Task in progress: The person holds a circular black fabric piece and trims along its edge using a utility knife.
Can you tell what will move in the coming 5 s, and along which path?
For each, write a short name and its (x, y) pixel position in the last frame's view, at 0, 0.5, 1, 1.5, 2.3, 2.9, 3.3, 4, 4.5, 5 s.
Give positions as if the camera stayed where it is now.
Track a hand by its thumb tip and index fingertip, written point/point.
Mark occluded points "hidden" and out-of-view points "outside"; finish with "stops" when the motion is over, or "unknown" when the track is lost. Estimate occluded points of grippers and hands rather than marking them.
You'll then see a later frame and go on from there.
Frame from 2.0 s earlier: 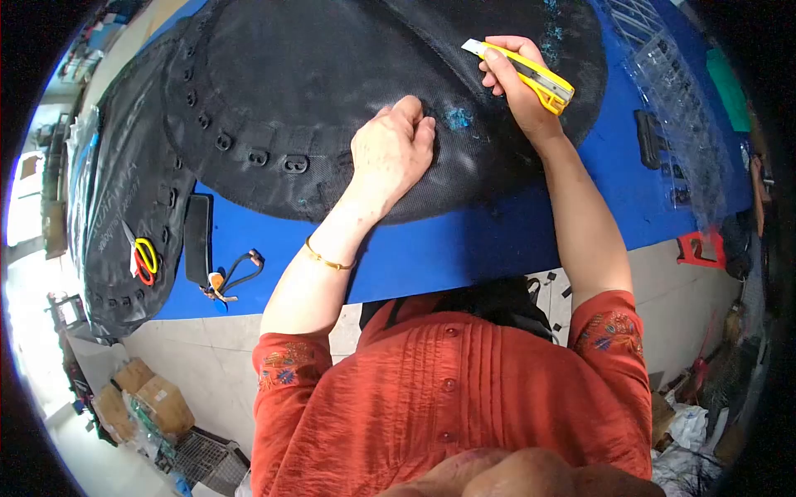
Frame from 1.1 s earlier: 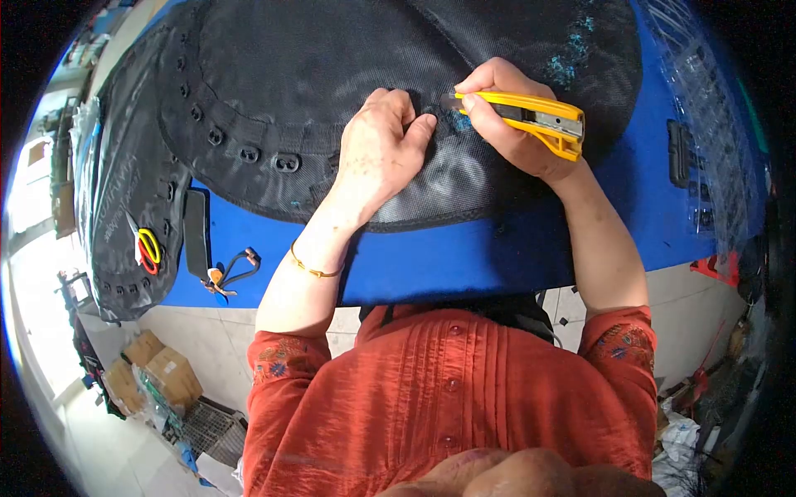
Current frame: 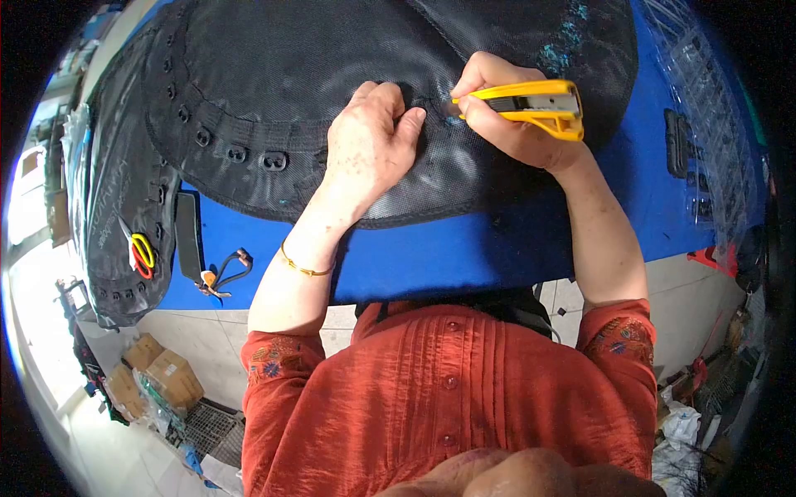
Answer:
yellow utility knife: (522, 103) (526, 98) (527, 95) (522, 102) (526, 93) (524, 94) (517, 99) (526, 89) (523, 86) (524, 81)
right hand: (466, 104)/(474, 96) (466, 108)/(470, 106) (454, 104)/(472, 103) (454, 102)/(469, 97) (465, 110)/(475, 107) (455, 85)/(458, 80) (448, 87)/(452, 82) (455, 96)/(468, 96) (457, 98)/(469, 100) (463, 96)/(471, 95)

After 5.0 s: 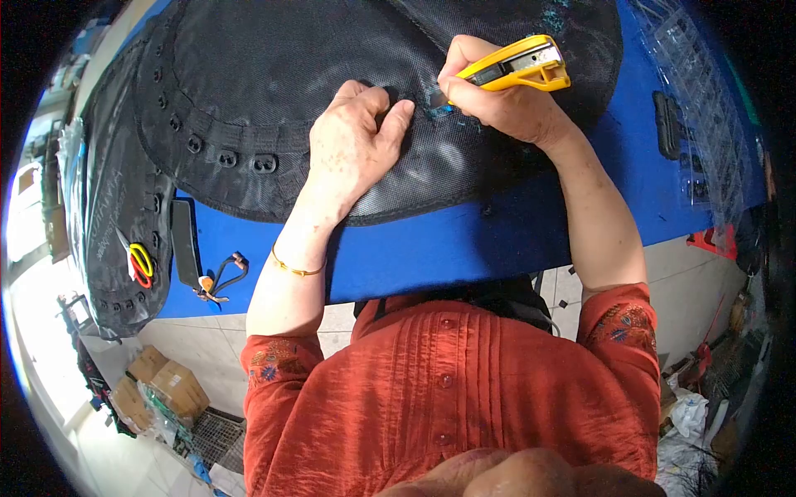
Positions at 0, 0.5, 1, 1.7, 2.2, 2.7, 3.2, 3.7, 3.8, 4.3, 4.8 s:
yellow utility knife: (509, 68) (505, 82) (498, 86) (507, 80) (507, 75) (506, 65) (506, 57) (501, 85) (500, 90) (506, 76) (516, 79)
right hand: (449, 87)/(457, 86) (435, 81)/(444, 76) (432, 86)/(443, 78) (445, 92)/(453, 87) (443, 91)/(453, 87) (449, 97)/(449, 85) (446, 49)/(448, 49) (434, 79)/(438, 71) (431, 82)/(433, 73) (444, 90)/(456, 85) (449, 99)/(464, 97)

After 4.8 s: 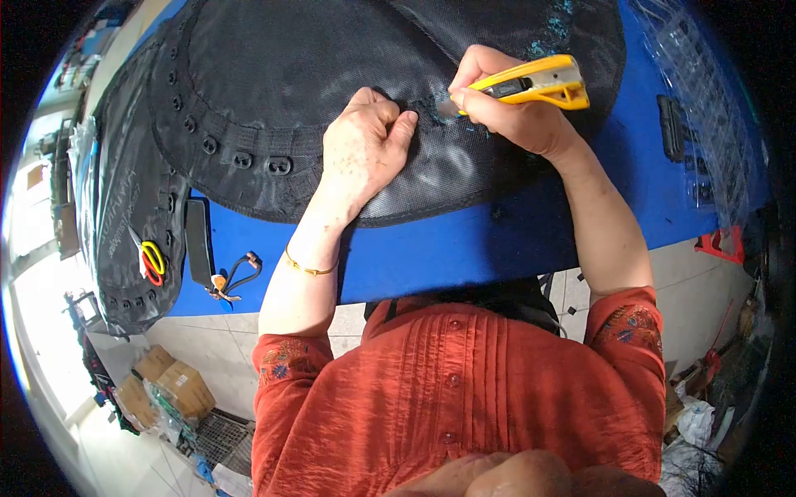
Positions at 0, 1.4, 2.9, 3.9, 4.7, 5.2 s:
yellow utility knife: (521, 86) (513, 92) (503, 100) (499, 100) (504, 95) (508, 91)
right hand: (458, 105)/(472, 104) (450, 92)/(460, 89) (440, 96)/(450, 88) (437, 93)/(444, 85) (441, 103)/(453, 95) (445, 104)/(452, 97)

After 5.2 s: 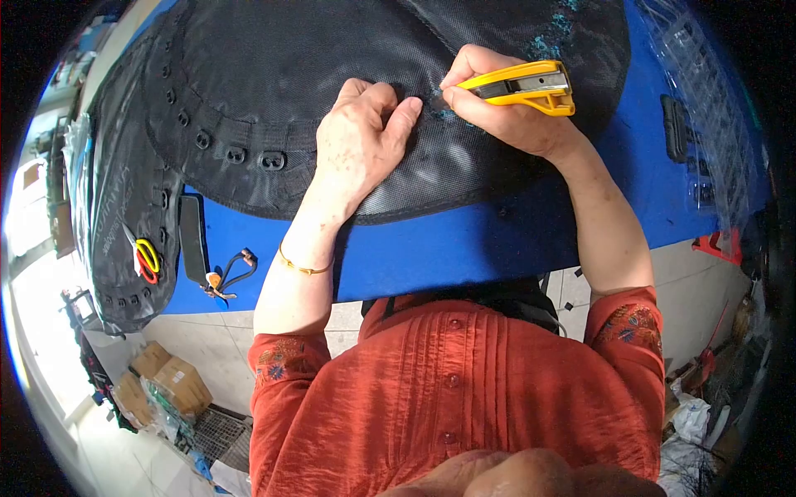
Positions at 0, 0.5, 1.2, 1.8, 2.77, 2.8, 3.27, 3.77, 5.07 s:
left hand: (411, 106)/(393, 112) (410, 106)/(395, 109) (411, 107)/(396, 110) (411, 107)/(393, 111) (420, 123)/(396, 115) stops

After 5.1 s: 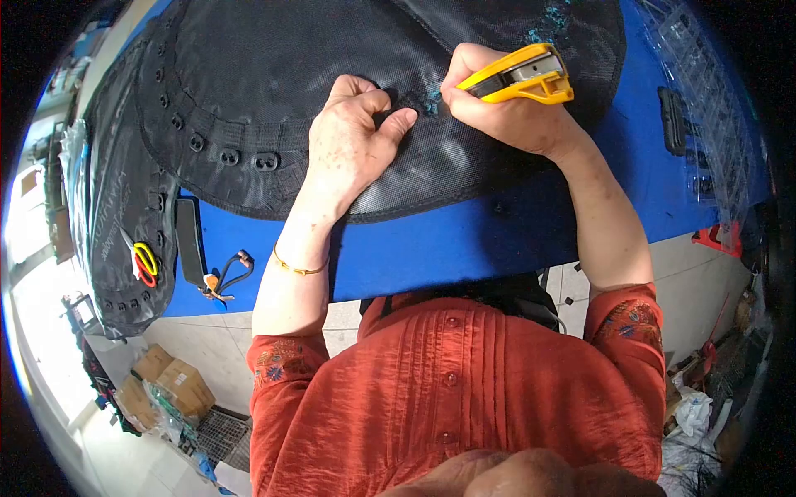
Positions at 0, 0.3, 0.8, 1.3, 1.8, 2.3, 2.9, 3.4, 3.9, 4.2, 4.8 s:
yellow utility knife: (512, 77) (506, 83) (504, 83) (504, 83) (512, 81) (504, 89) (502, 88) (536, 54) (567, 27) (570, 29) (676, 73)
right hand: (447, 98)/(458, 92) (442, 89)/(451, 85) (441, 99)/(452, 90) (442, 98)/(451, 90) (449, 98)/(457, 89) (441, 96)/(449, 87) (443, 100)/(453, 90) (476, 36)/(479, 36) outside/(524, 0) (540, 2)/outside (678, 36)/(662, 29)

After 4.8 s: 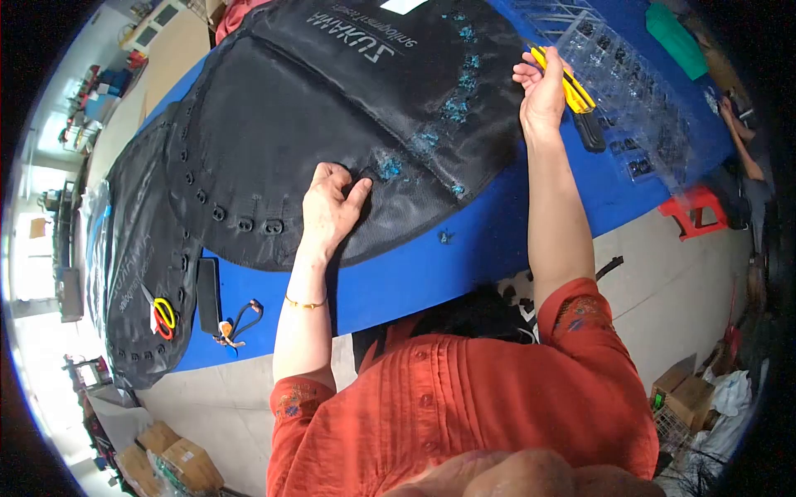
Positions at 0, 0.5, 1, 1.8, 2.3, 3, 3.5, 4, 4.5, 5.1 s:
yellow utility knife: (562, 81) (551, 78) (542, 75) (523, 73) (529, 76) (539, 78) (535, 76) (534, 77) (531, 76) (525, 76)
right hand: (551, 48)/(543, 50) (538, 48)/(530, 51) (529, 47)/(520, 51) (500, 51)/(497, 56) (505, 46)/(512, 46) (515, 45)/(517, 46) (510, 50)/(515, 51) (508, 52)/(513, 54) (504, 53)/(509, 54) (494, 62)/(496, 63)

